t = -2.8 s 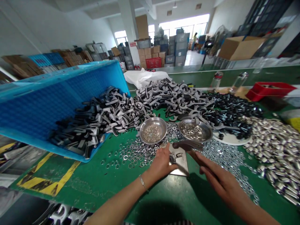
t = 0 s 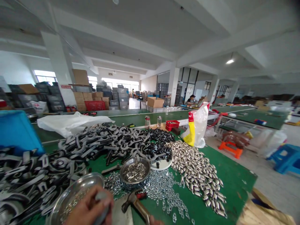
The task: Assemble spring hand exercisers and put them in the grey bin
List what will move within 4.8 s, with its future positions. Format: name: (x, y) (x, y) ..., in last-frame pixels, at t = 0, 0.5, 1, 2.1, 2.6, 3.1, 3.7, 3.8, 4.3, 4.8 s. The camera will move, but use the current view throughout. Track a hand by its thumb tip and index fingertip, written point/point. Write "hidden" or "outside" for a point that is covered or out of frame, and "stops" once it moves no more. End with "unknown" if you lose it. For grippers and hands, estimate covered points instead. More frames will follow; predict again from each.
grey and black spring hand exerciser: (102, 206) outside outside outside (119, 221) (119, 221) outside outside outside outside
left hand: (112, 196)/(113, 197) outside outside outside (127, 174)/(128, 176) (129, 168)/(133, 171) outside (106, 224)/outside (111, 224)/outside outside/(113, 223)

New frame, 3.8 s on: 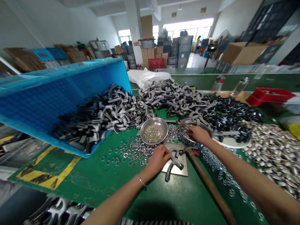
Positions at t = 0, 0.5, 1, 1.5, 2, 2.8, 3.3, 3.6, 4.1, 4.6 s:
claw hammer with wooden handle: (204, 175) (204, 175) (204, 175) (204, 175) (201, 190) (173, 162) (210, 191) (186, 165) stops
red-handled screwdriver: (196, 153) (196, 153) (196, 153) (196, 153) (196, 153) (196, 153) (196, 153) (193, 153) (181, 144) (175, 149)
grey and black spring hand exerciser: (174, 161) (175, 162) (177, 162) (176, 163) (176, 163) (172, 162) (172, 158) (171, 158) (169, 159) (167, 160)
left hand: (171, 154)/(170, 156) (174, 157)/(174, 159) (173, 166)/(175, 156) (171, 166)/(174, 156) (171, 167)/(173, 157) (171, 167)/(167, 147) (168, 154)/(167, 145) (168, 164)/(168, 154) (168, 165)/(165, 156) (169, 164)/(165, 156)
right hand: (186, 132)/(187, 130) (190, 131)/(188, 131) (179, 149)/(180, 153) (180, 152)/(180, 154) (184, 155)/(185, 151) (185, 165)/(185, 167) (207, 170)/(207, 171) (197, 156)/(197, 157) (175, 144)/(177, 147) (170, 150)/(174, 150)

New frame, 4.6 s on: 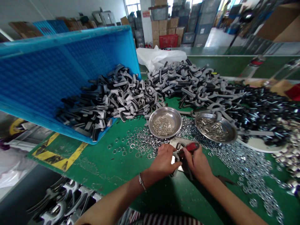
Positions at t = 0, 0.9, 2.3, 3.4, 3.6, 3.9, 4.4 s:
red-handled screwdriver: (190, 148) (196, 155) (196, 155) hidden hidden hidden hidden
grey and black spring hand exerciser: (179, 157) (182, 158) (186, 158) (179, 157) stops
left hand: (181, 163)/(177, 152) (156, 125)/(156, 126) (178, 161)/(183, 154) (160, 133)/(163, 131) (157, 129)/(158, 131) (157, 128)/(158, 129) (162, 130)/(160, 125)
right hand: (184, 148)/(188, 148) (172, 133)/(173, 134) (203, 155)/(201, 157) (182, 154)/(182, 155) (186, 158)/(180, 155) (194, 164)/(180, 156) (193, 164)/(182, 155)

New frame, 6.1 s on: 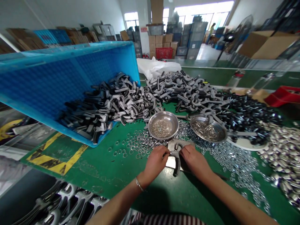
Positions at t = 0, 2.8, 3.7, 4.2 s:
grey and black spring hand exerciser: (175, 155) (184, 156) stops
left hand: (169, 154)/(171, 154) (177, 151)/(181, 151) (177, 142)/(176, 143) (175, 144)/(176, 145)

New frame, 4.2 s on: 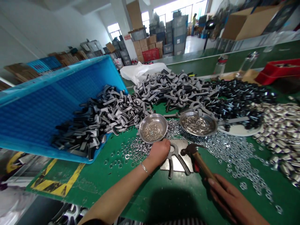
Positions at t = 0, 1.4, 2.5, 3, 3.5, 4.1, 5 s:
claw hammer with wooden handle: (203, 166) (183, 150) (233, 164) (230, 168) stops
red-handled screwdriver: (196, 167) (196, 167) (196, 167) (195, 168) (193, 142) (182, 146) (201, 150)
grey and black spring hand exerciser: (175, 155) (177, 159) (176, 157) (167, 171) (176, 159) (174, 158) (174, 159)
left hand: (166, 145)/(168, 146) (171, 160)/(174, 154) (170, 158)/(168, 155) (159, 171)/(159, 168) (174, 163)/(171, 153) (174, 162)/(170, 154) (152, 136)/(153, 135)
right hand: (209, 177)/(208, 186) (194, 158)/(198, 167) (244, 179)/(239, 189) (202, 162)/(190, 159) (188, 144)/(189, 146) (177, 150)/(179, 151) (197, 155)/(200, 159)

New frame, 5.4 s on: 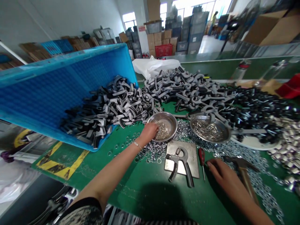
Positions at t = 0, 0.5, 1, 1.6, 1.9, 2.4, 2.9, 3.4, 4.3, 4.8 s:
claw hammer with wooden handle: (247, 181) (247, 181) (247, 181) (247, 179) (255, 183) (204, 167) (200, 153) (229, 196) stops
grey and black spring hand exerciser: (180, 161) (180, 161) (183, 161) (184, 162) (183, 162) (180, 162) (180, 161) (113, 164) stops
small silver coil spring: hidden hidden hidden hidden hidden hidden hidden hidden (289, 179) (258, 171)
left hand: (157, 129)/(158, 131) (157, 126)/(157, 127) (183, 157)/(180, 157) (176, 166)/(183, 159) (174, 161)/(182, 157) (174, 160)/(172, 158) (175, 161)/(172, 159) (111, 160)/(113, 155) (227, 166)/(225, 166) (234, 165)/(232, 164)
right hand: (208, 163)/(207, 166) (208, 166)/(207, 168) (208, 167)/(207, 170) (238, 188)/(238, 181) (259, 197)/(258, 190) (209, 182)/(211, 184) (202, 161)/(197, 160) (250, 222)/(249, 199) (288, 178)/(283, 178) (265, 172)/(255, 165)

